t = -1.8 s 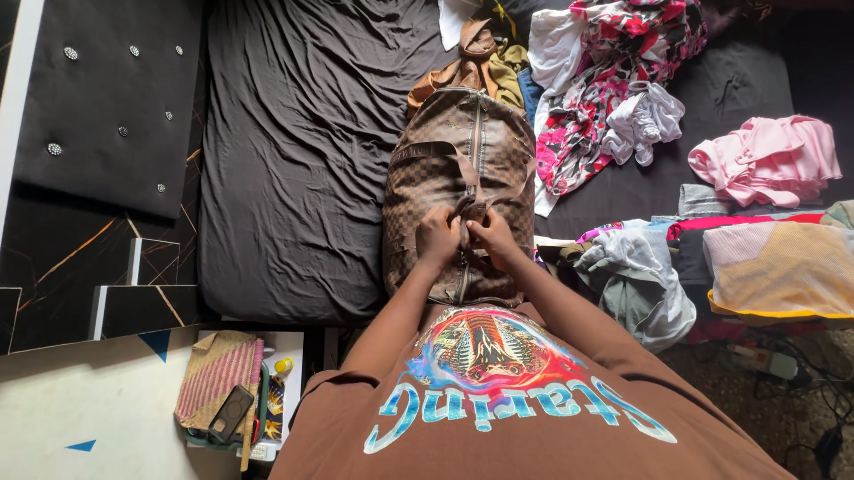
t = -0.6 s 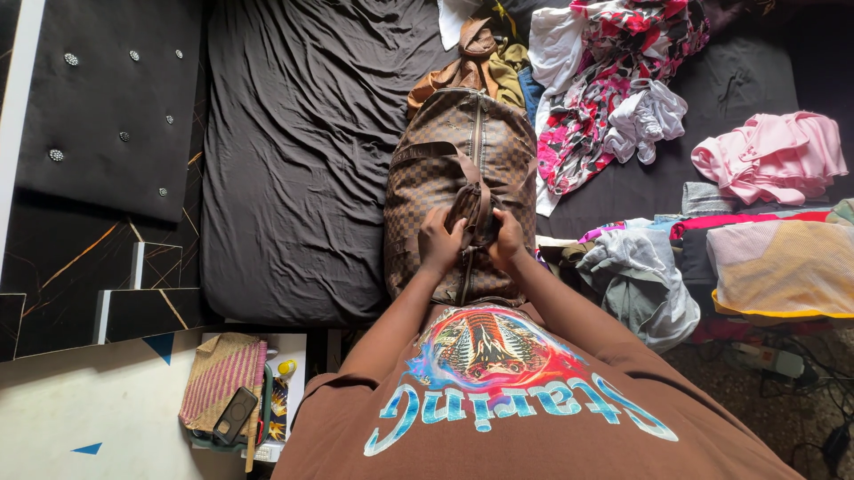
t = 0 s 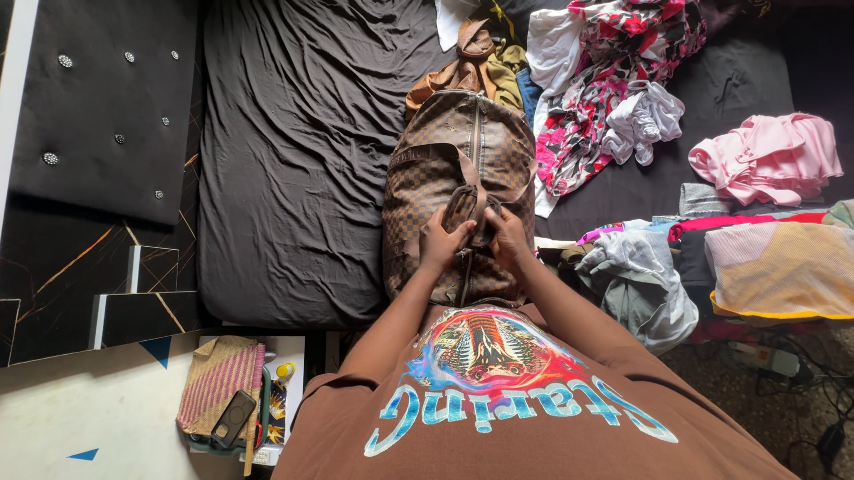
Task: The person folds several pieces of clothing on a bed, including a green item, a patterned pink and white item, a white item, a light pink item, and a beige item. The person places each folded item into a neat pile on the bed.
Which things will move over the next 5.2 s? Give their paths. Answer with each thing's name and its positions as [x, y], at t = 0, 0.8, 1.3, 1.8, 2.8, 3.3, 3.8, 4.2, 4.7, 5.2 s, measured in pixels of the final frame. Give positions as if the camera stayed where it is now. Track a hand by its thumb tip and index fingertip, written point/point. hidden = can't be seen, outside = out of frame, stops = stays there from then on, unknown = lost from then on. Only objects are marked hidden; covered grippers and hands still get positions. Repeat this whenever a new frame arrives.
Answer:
brown checkered duffel bag: [459, 196] [459, 195] [464, 197] [456, 199] [468, 193] [459, 177] [399, 208] [243, 194] [78, 219] [140, 226]
left hand: [473, 222]/[457, 211] [461, 225]/[464, 195] [470, 233]/[471, 220] [466, 229]/[467, 210] [465, 215]/[469, 209] [469, 203]/[475, 214] [402, 186]/[421, 193] [257, 163]/[275, 178] [59, 177]/[94, 177] [144, 212]/[159, 210]
right hand: [487, 208]/[480, 202] [467, 217]/[470, 216] [476, 223]/[472, 218] [471, 221]/[470, 212] [473, 197]/[468, 198] [464, 190]/[466, 199] [410, 170]/[404, 182] [276, 149]/[273, 164] [88, 168]/[86, 174] [149, 205]/[153, 208]

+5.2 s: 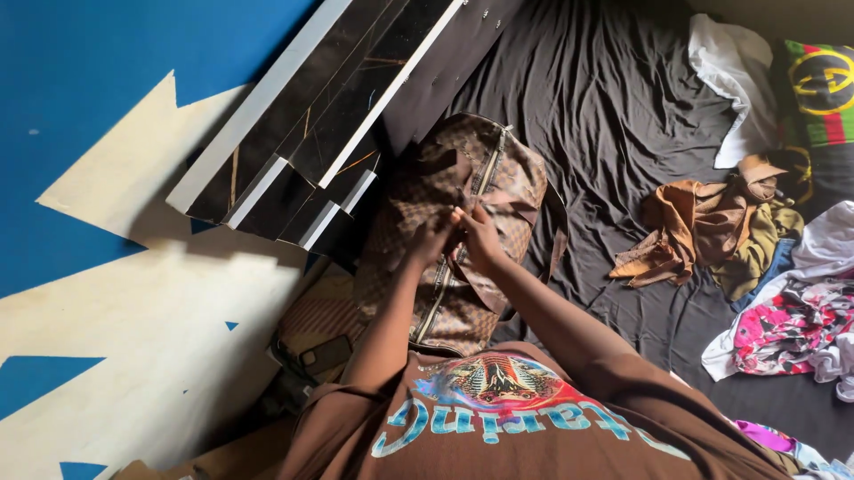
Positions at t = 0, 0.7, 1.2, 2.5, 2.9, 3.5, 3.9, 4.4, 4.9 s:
brown checkered duffel bag: [450, 229] [451, 215] [457, 219] [467, 204] [469, 208] [461, 214] [455, 205] stops
left hand: [456, 217]/[454, 213] [448, 281]/[434, 260] [417, 294]/[380, 294] [454, 252]/[442, 215] [447, 258]/[439, 218] [461, 273]/[460, 238] [576, 405]/[592, 385] [637, 443]/[647, 422] [638, 446]/[649, 427]
right hand: [460, 211]/[457, 213] [460, 292]/[454, 263] [463, 204]/[457, 175] [469, 187]/[466, 152] [473, 258]/[478, 227] [507, 334]/[523, 303] [586, 402]/[618, 381] [633, 460]/[664, 438] [627, 462]/[654, 446]

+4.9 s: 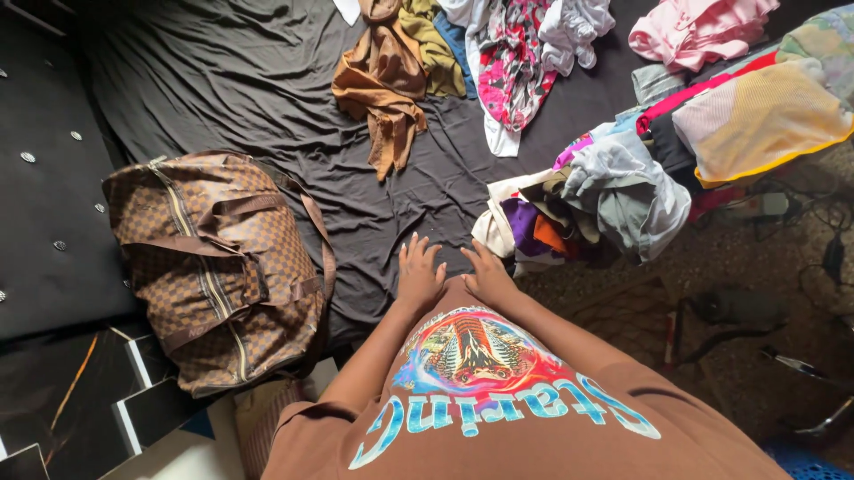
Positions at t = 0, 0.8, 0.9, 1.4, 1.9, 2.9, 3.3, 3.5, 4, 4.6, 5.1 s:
olive green garment: [432, 47] [432, 47] [432, 47] [432, 47] [432, 47] [421, 67] [413, 145] [418, 152] [408, 186] [394, 228] [395, 253]
left hand: [444, 265]/[438, 246] [391, 289]/[387, 278] [389, 286]/[385, 275] [424, 211]/[419, 195] [429, 157]/[424, 138] [416, 148]/[407, 139] [406, 183]/[399, 180] [415, 187]/[416, 182] [374, 178]/[350, 154] [386, 233]/[377, 214] [366, 246]/[362, 222]
right hand: [462, 277]/[462, 248] [415, 283]/[417, 260] [416, 287]/[418, 265] [446, 213]/[447, 195] [453, 106]/[443, 88] [425, 135]/[429, 136] [410, 220]/[409, 221] [431, 167]/[423, 166] [424, 159]/[392, 168] [414, 232]/[400, 215] [435, 228]/[429, 214]

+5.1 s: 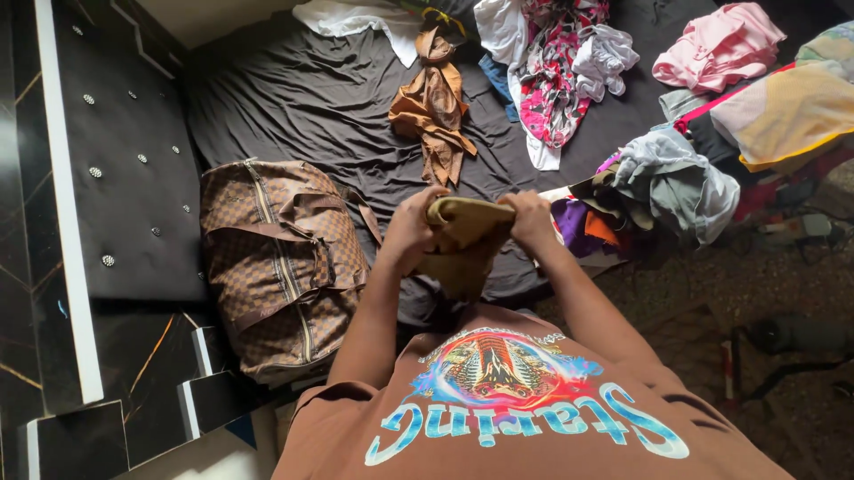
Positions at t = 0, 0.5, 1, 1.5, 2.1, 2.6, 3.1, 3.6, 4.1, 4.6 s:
olive green garment: [466, 240] [471, 219] [504, 228] [504, 234] [481, 198] [485, 216] [494, 278] [489, 268] [484, 260] [511, 250]
left hand: [445, 222]/[443, 197] [435, 182]/[428, 184] [448, 246]/[449, 231] [457, 218]/[465, 216] [494, 200]/[492, 188] [484, 172]/[487, 164] [489, 255]/[483, 255] [493, 248]/[503, 240] [453, 241]/[484, 236] [503, 260]/[500, 253]
right hand: [505, 216]/[499, 201] [524, 255]/[501, 203] [566, 222]/[544, 209] [542, 203]/[530, 203] [526, 239]/[495, 226] [520, 270]/[499, 267] [543, 243]/[511, 247] [523, 233]/[502, 240] [519, 280]/[498, 252] [533, 257]/[527, 238]

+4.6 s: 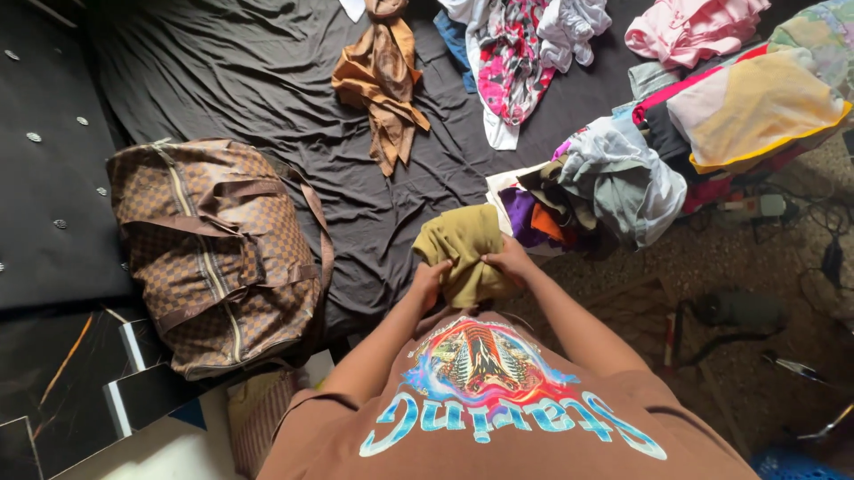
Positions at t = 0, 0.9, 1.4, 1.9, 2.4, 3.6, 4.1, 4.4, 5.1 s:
olive green garment: [462, 251] [479, 232] [476, 240] [484, 235] stops
pink, white and black floral garment: [512, 57] [512, 57] [512, 57] [512, 57] [512, 57] outside outside [449, 9] [304, 167]
left hand: [452, 264]/[451, 254] [484, 260]/[475, 231] [472, 270]/[467, 254] [449, 284]/[443, 279] [439, 217]/[434, 208] [449, 105]/[464, 117] [444, 159]/[451, 146] [412, 179]/[436, 184] [347, 167]/[356, 168]
right hand: [481, 262]/[478, 241] [496, 265]/[490, 243] [499, 273]/[496, 252] [485, 274]/[480, 265] [450, 230]/[445, 212] [461, 114]/[460, 118] [497, 130]/[482, 133] [458, 139]/[457, 125] [436, 164]/[432, 165]

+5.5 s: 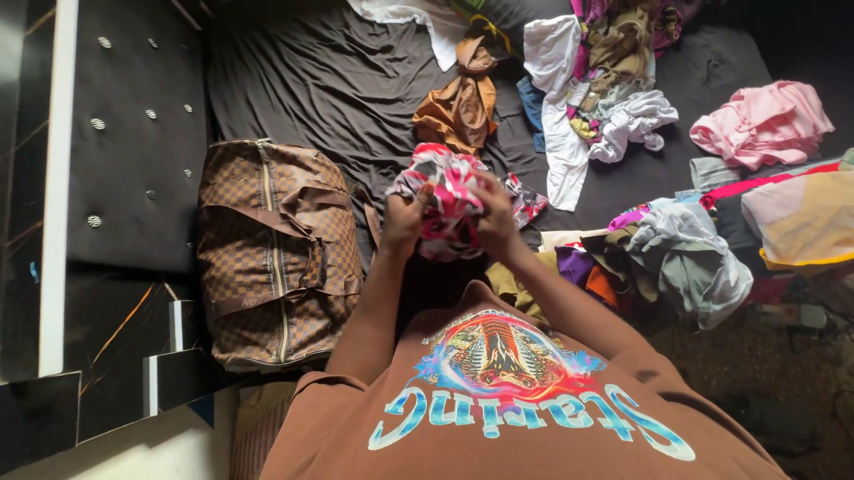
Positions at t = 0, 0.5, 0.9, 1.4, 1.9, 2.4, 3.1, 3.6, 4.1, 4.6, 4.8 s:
pink, white and black floral garment: [451, 200] [455, 183] [449, 198] [429, 257] [470, 291] [538, 425] outside outside outside [515, 434] [508, 438]
left hand: [423, 181]/[432, 184] [454, 204]/[413, 156] [347, 179]/[348, 148] [386, 215]/[404, 207] [446, 299]/[467, 297] [489, 408]/[512, 400] outside/[487, 460] [381, 468]/[381, 452] outside outside/[489, 418] [505, 446]/[494, 424]
right hand: [461, 210]/[460, 185] [475, 124]/[467, 118] [487, 153]/[501, 147] [455, 263]/[442, 247] [514, 277]/[486, 276] [561, 470]/[524, 423] [599, 442]/[570, 434] [581, 400]/[571, 395] outside [561, 425]/[565, 408] outside/[538, 457]

